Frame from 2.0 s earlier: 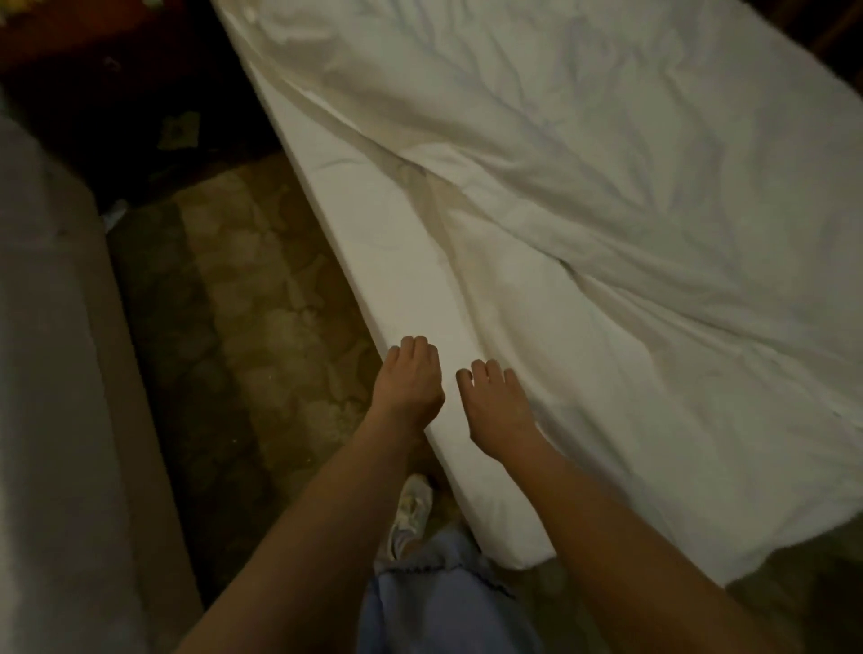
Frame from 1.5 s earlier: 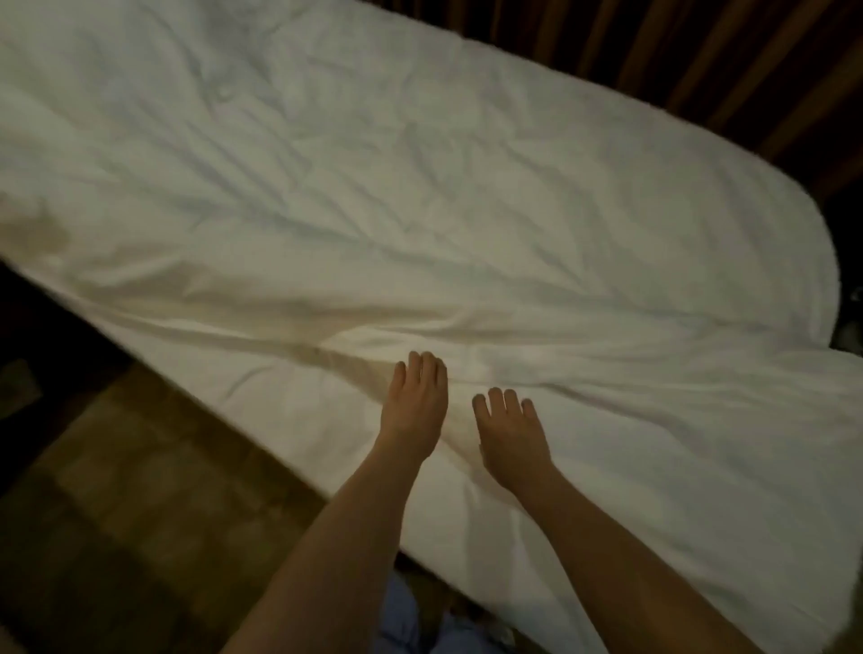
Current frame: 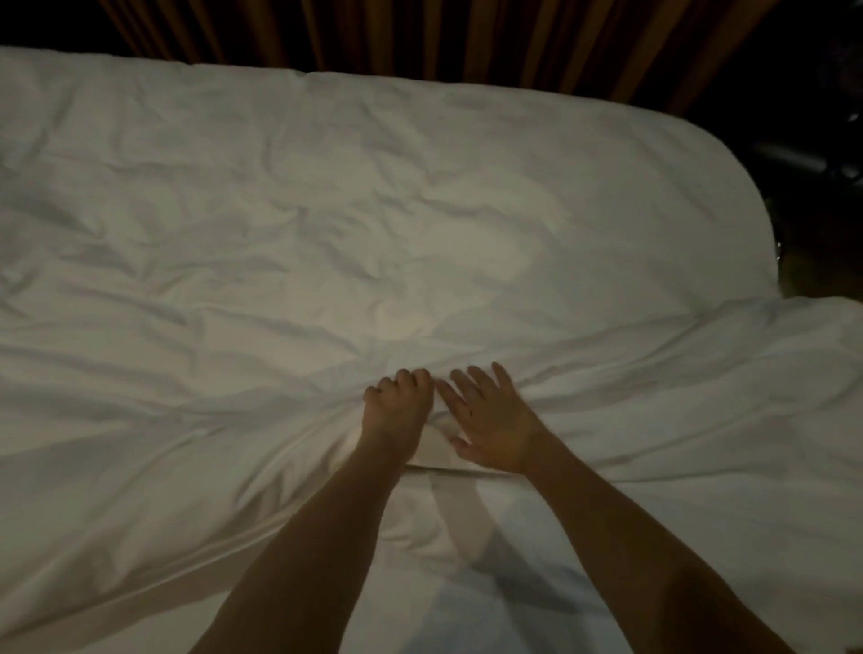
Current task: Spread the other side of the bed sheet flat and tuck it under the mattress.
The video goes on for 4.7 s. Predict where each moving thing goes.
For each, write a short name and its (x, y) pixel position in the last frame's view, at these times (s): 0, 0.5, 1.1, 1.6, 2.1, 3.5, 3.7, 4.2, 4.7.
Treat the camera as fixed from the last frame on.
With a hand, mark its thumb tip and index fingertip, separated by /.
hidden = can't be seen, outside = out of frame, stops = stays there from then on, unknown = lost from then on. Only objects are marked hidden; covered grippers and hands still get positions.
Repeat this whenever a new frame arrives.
white duvet: (364, 310) (358, 292) (394, 241) (407, 229) (439, 226) (421, 230) (375, 251) (219, 288) (143, 280)
left hand: (399, 406)/(404, 403) (377, 358)/(371, 356) (371, 249)/(367, 241) (370, 254)/(363, 249) (492, 267)/(486, 245) (406, 280)/(406, 240) (343, 310)/(340, 265) (186, 345)/(199, 328) (162, 393)/(148, 356)
right hand: (463, 441)/(452, 378) (481, 347)/(475, 346) (484, 264)/(474, 245) (465, 260)/(456, 249) (514, 265)/(514, 241) (456, 279)/(463, 244) (412, 325)/(416, 286) (264, 323)/(243, 296) (203, 321)/(202, 321)

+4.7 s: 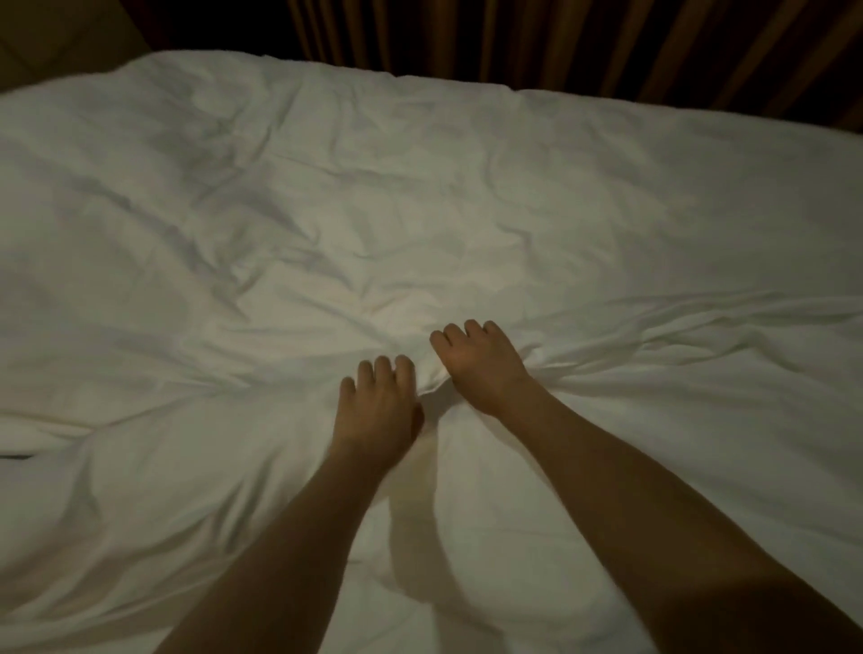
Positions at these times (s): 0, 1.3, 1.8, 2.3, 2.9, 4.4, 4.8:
white duvet: (431, 310) (406, 230) (415, 233) (395, 225) (359, 234) (102, 226) (76, 46)
left hand: (395, 436)/(388, 391) (349, 218)/(353, 208) (360, 217)/(360, 206) (341, 233)/(344, 201) (246, 319)/(220, 243) outside outside
right hand: (464, 361)/(453, 359) (490, 227)/(486, 214) (493, 231)/(492, 222) (457, 232)/(453, 206) (288, 306)/(267, 271) (28, 228)/(3, 190) outside

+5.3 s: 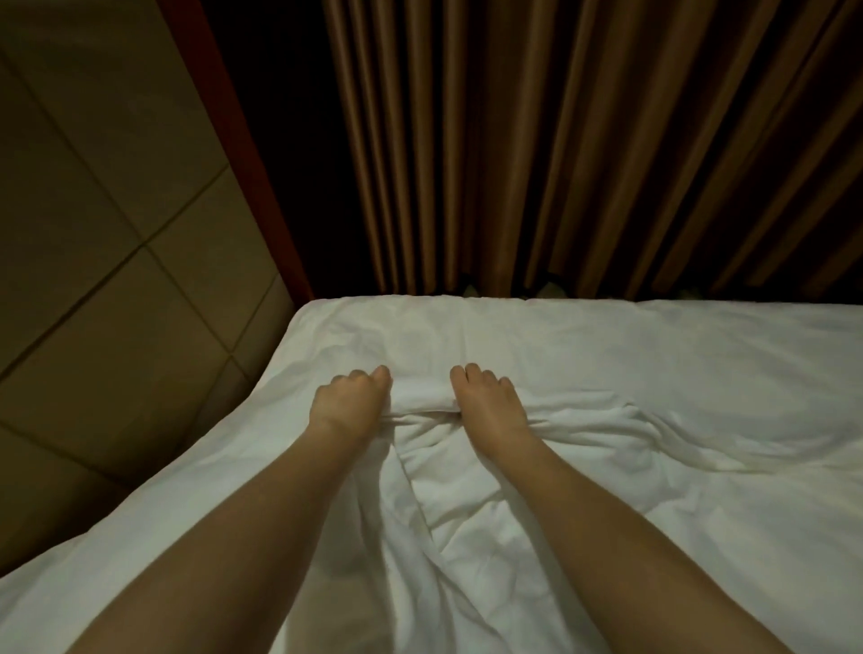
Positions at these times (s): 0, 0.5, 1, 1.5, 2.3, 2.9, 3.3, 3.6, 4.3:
white duvet: (593, 445) (593, 403) (538, 434) (539, 549) (477, 548) (399, 443) (399, 432) (382, 484) (296, 446)
left hand: (367, 398)/(376, 376) (384, 328)/(371, 310) (312, 417)/(303, 420) (253, 563)/(238, 536) outside/(98, 621) (44, 605)/(44, 544) (52, 591)/(41, 549) (31, 578)/(39, 522) outside
right hand: (474, 394)/(456, 370) (486, 343)/(473, 312) (408, 429)/(377, 395) (272, 618)/(284, 558) (325, 512)/(307, 485) (262, 430)/(238, 377) (220, 485)/(206, 411) (316, 437)/(291, 385) (179, 466)/(182, 440)

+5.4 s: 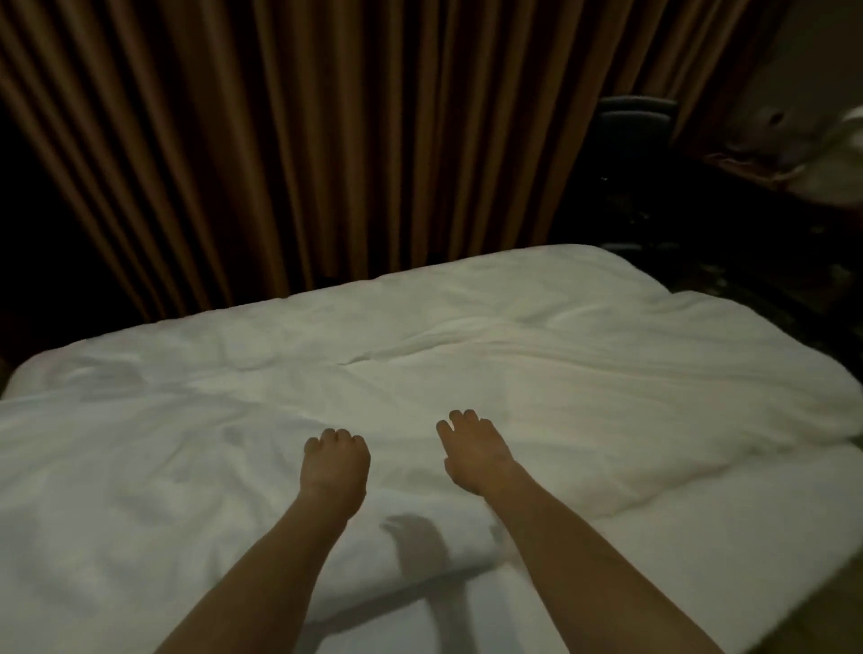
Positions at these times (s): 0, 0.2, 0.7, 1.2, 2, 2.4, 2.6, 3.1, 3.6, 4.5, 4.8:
white duvet: (391, 391) (391, 391) (391, 391) (391, 391) (391, 391) (391, 391) (391, 391) (677, 308) (702, 286) (692, 269) (704, 263)
left hand: (350, 461)/(352, 445) (557, 458)/(549, 440) outside outside (825, 303)/(810, 306) (770, 309)/(754, 312) (737, 309)/(726, 312) (737, 328)/(726, 327) (754, 315)/(746, 308) (737, 281)/(730, 279) (746, 289)/(738, 287)
right hand: (450, 448)/(444, 417) (646, 459)/(632, 429) outside outside (847, 298)/(819, 289) (770, 298)/(742, 299) (732, 302)/(718, 305) (715, 315)/(712, 321) (730, 297)/(726, 301) (696, 259)/(687, 266) (714, 266)/(707, 269)

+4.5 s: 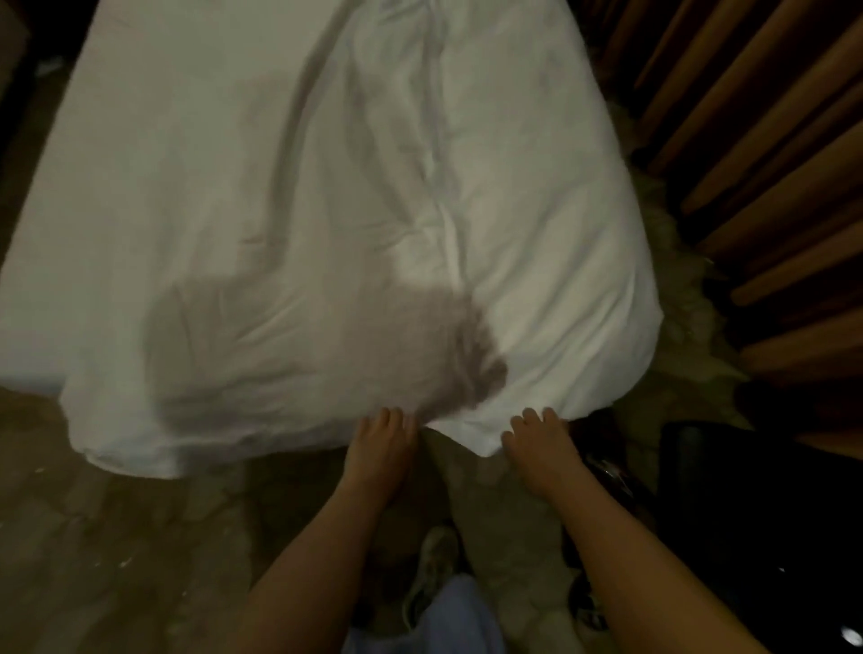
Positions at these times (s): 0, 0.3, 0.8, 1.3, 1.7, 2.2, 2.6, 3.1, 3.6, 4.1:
white duvet: (378, 189) (362, 175) (318, 190) (312, 199) (309, 217) (344, 219) (356, 229) (371, 244) (382, 221) (430, 237)
left hand: (397, 482)/(399, 447) (353, 453)/(358, 415) (278, 439)/(281, 378) (256, 408)/(266, 398) (278, 399)/(281, 400) (307, 472)/(310, 430) (426, 363)/(428, 303) (410, 349)/(429, 290) (433, 313)/(433, 310) (507, 396)/(479, 377)
right hand: (513, 453)/(504, 428) (437, 399)/(431, 367) (347, 455)/(328, 379) (353, 413)/(335, 391) (354, 397)/(350, 394) (412, 443)/(408, 400) (414, 365)/(454, 304) (410, 347)/(441, 334) (418, 376)/(429, 378) (479, 408)/(488, 422)

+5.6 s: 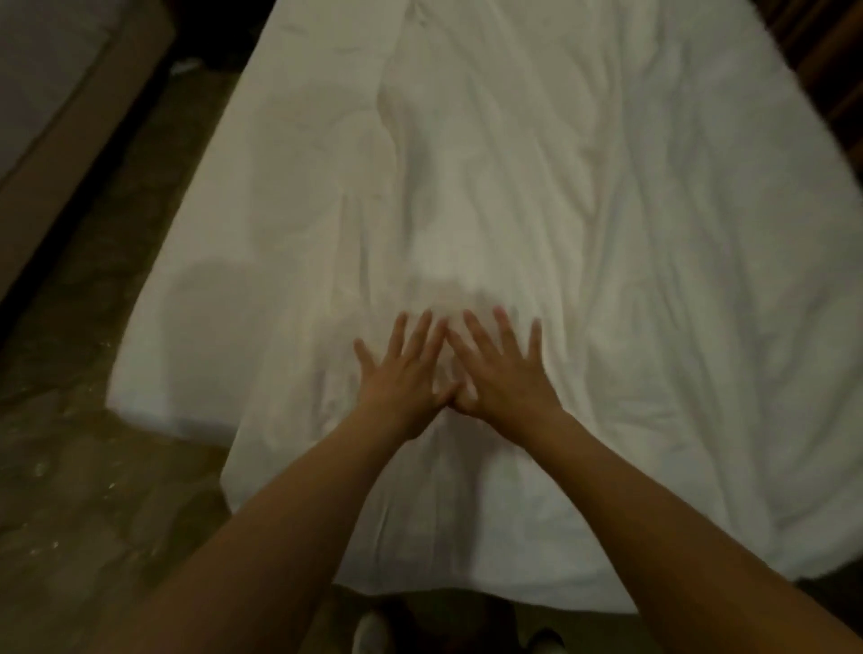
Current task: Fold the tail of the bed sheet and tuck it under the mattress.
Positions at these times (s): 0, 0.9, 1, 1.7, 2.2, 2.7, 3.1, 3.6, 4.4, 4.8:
white duvet: (553, 243) (633, 179) (623, 180) (580, 209) (580, 209) (580, 209) (607, 165) (588, 217) (618, 228) (622, 243)
left hand: (456, 389)/(437, 325) (666, 278)/(629, 224) (690, 304)/(658, 249) (770, 338)/(724, 284) (815, 334)/(754, 295) (763, 293)/(717, 254) (723, 299)/(693, 260) (733, 251)/(730, 235) (780, 399)/(741, 381) (780, 435)/(741, 425)
right hand: (454, 394)/(464, 322) (686, 248)/(717, 214) (683, 244)/(713, 212) (746, 305)/(740, 275) (829, 319)/(800, 280) (775, 270)/(736, 252) (738, 199)/(692, 203) (725, 143)/(702, 151) (782, 288)/(760, 298) (779, 314)/(768, 311)

